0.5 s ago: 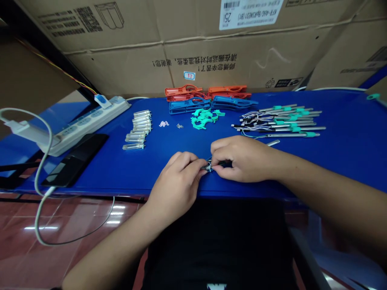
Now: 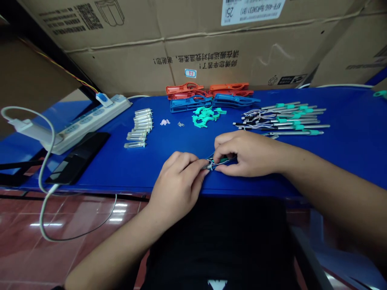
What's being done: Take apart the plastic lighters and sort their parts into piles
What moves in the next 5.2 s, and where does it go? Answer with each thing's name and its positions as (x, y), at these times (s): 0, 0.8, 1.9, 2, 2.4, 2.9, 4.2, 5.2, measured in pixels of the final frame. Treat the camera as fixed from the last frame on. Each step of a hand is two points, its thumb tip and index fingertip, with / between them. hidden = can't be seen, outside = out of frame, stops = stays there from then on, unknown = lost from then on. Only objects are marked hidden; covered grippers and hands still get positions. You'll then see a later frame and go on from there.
opened blue long-nozzle lighter with green trigger: (221, 164) (214, 164) (215, 166) (216, 166) (217, 166) (217, 166) (219, 164) (208, 166)
left hand: (205, 172)/(209, 163) (196, 169)/(201, 165) (200, 174)/(201, 163) (200, 173)/(201, 164) (198, 171)/(200, 167) (197, 170)/(199, 168) (182, 163)/(187, 152) (186, 178)/(196, 158)
right hand: (219, 167)/(217, 168) (220, 163)/(214, 166) (217, 161)/(212, 165) (217, 161)/(212, 165) (216, 162)/(210, 165) (217, 164)/(209, 165) (224, 149)/(223, 150) (200, 173)/(187, 175)

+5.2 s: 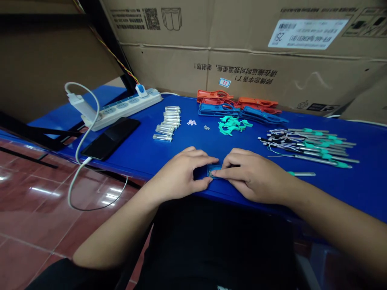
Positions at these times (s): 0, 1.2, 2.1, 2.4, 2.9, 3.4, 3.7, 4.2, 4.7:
opened blue long-nozzle lighter with green trigger: (233, 172) (247, 172) stops
left hand: (209, 179)/(223, 162) (227, 175)/(233, 175) (243, 178)/(241, 177) (244, 174)/(238, 174) (243, 174)/(238, 174) (243, 175)/(243, 175) (242, 177)/(247, 177) stops
right hand: (226, 177)/(211, 176) (252, 181)/(242, 177) (263, 185)/(252, 182) (263, 184)/(253, 181) (262, 185)/(254, 182) (263, 182)/(252, 179) (263, 184)/(251, 180) (262, 184)/(252, 182) (265, 181)/(253, 180)

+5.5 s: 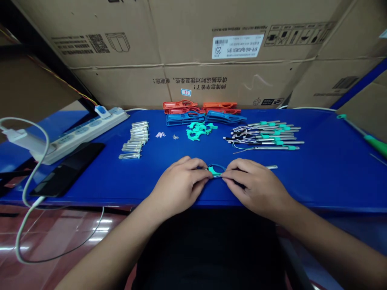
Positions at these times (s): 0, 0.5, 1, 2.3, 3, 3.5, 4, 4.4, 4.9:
opened blue long-nozzle lighter with green trigger: (216, 172) (215, 172) (215, 173) (215, 177) (212, 177) (212, 179) (212, 180) (210, 179) (208, 183)
left hand: (207, 178)/(214, 178) (205, 178)/(213, 177) (204, 180)/(208, 173) (200, 187)/(204, 172) (183, 187)/(195, 185) (177, 185)/(187, 172) (180, 190)/(188, 161) (183, 191)/(188, 164) (189, 186)/(195, 181)
right hand: (227, 178)/(221, 178) (223, 178)/(220, 179) (225, 180)/(219, 181) (238, 178)/(232, 175) (228, 172)/(221, 172) (214, 183)/(203, 176) (191, 186)/(182, 187) (195, 183)/(183, 188) (194, 184)/(185, 183)

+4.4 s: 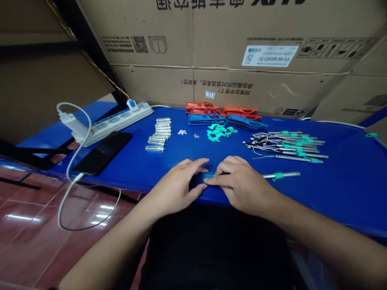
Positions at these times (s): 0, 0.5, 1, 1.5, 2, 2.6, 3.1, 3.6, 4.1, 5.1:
left hand: (204, 186)/(212, 162) (212, 182)/(217, 178) (208, 181)/(217, 178) (211, 182)/(218, 179) (216, 186)/(221, 181) (216, 185)/(221, 179) (215, 186)/(224, 180) (216, 182)/(223, 179) (223, 181)/(224, 181) (223, 181)/(225, 180)
right hand: (216, 181)/(203, 183) (217, 180)/(208, 179) (236, 186)/(226, 180) (237, 187)/(235, 185) (236, 186)/(234, 185) (231, 179)/(231, 183) (234, 178)/(232, 183) (234, 179)/(231, 181) (229, 180)/(228, 181) (237, 188)/(234, 187)

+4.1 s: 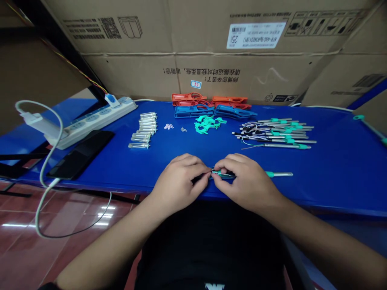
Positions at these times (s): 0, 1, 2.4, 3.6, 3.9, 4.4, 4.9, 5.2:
right hand: (217, 173)/(217, 175) (225, 181)/(223, 181) (240, 177)/(229, 178) (239, 181)/(232, 180) (241, 180)/(233, 180) (242, 184)/(235, 180) (240, 176)/(236, 179) (236, 176)/(236, 179)

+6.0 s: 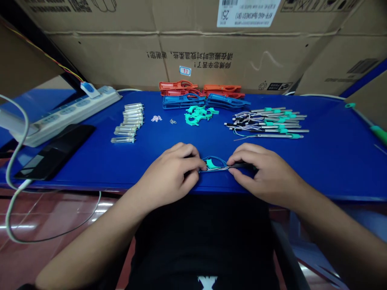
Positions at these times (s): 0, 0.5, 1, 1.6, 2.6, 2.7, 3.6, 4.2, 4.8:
left hand: (196, 169)/(208, 171) (203, 172)/(207, 172) (204, 172)/(213, 169) (204, 172)/(213, 172) (203, 172)/(213, 172) (202, 173)/(213, 173) (203, 172)/(213, 171) (203, 172)/(212, 168) (202, 175)/(207, 159)
right hand: (234, 168)/(228, 168) (225, 175)/(218, 172) (225, 171)/(219, 172) (230, 172)/(222, 172) (228, 170)/(223, 173) (228, 171)/(224, 173) (231, 178)/(225, 171) (229, 168)/(228, 171) (229, 172)/(224, 170)

